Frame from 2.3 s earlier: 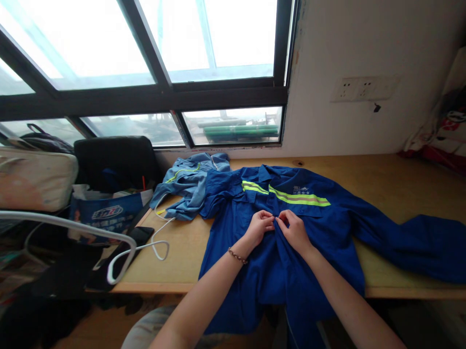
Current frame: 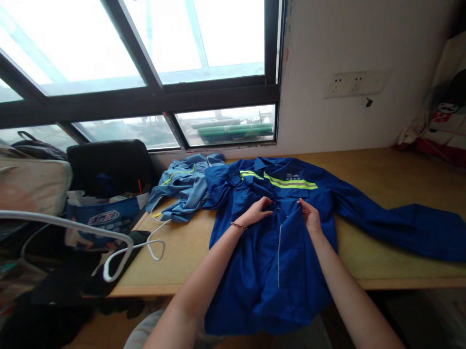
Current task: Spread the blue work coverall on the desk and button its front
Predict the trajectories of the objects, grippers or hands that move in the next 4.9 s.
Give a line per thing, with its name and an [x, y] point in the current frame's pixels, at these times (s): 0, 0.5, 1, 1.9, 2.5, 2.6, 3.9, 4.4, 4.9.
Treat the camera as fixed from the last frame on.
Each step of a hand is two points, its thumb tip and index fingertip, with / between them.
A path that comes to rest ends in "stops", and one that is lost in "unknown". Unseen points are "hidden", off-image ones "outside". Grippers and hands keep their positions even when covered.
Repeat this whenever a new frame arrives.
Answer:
left hand: [274, 214]/[275, 205] [272, 233]/[274, 229] [272, 222]/[269, 221] [273, 219]/[269, 219] [273, 221]/[270, 221] [273, 221]/[270, 221] [273, 219]/[267, 219] [275, 221]/[271, 219] [274, 217]/[278, 212]

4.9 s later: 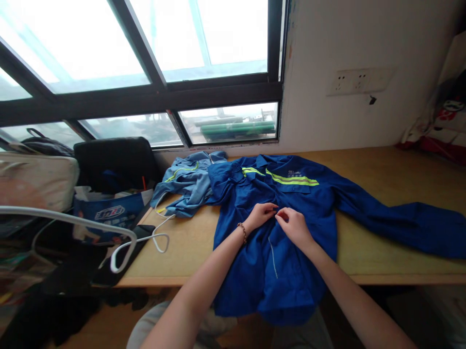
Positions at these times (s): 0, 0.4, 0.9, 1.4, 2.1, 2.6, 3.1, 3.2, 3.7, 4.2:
dark blue work coverall with reflective stripes: [277, 217] [276, 206] stops
left hand: [275, 213]/[279, 208] [275, 198]/[277, 195] [272, 198]/[276, 195] [272, 197]/[275, 194] [278, 210]/[275, 198] [279, 222]/[283, 209] [279, 235]/[283, 233] [280, 235]/[279, 233] [278, 220]/[275, 218] [276, 217]/[273, 216]
right hand: [278, 216]/[277, 215] [282, 215]/[281, 210] [289, 216]/[285, 208] [293, 219]/[288, 209] [288, 211]/[286, 212] [295, 218]/[291, 213] [298, 211]/[295, 207] [293, 218]/[292, 214] [283, 222]/[279, 220] unknown

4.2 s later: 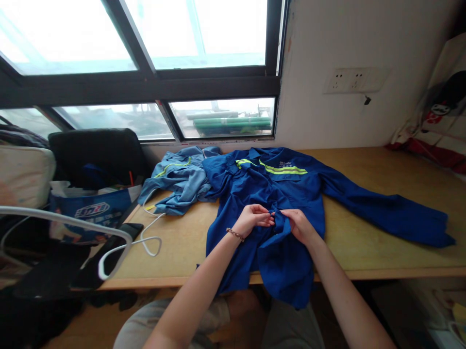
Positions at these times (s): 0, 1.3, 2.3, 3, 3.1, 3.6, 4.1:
left hand: [271, 215]/[268, 214] [275, 216]/[271, 219] [273, 218]/[267, 214] [276, 219]/[272, 217] [277, 220]/[274, 218] [272, 217]/[273, 215] [270, 201]/[272, 200]

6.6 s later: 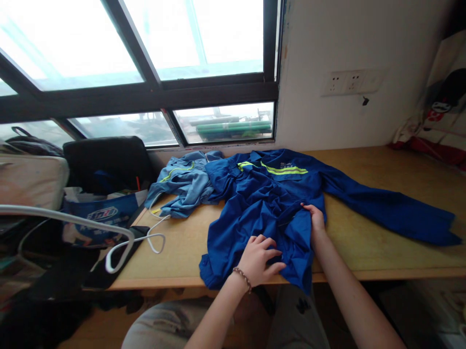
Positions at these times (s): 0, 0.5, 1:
left hand: [282, 266]/[283, 256] [270, 227]/[265, 231] [276, 231]/[272, 232]

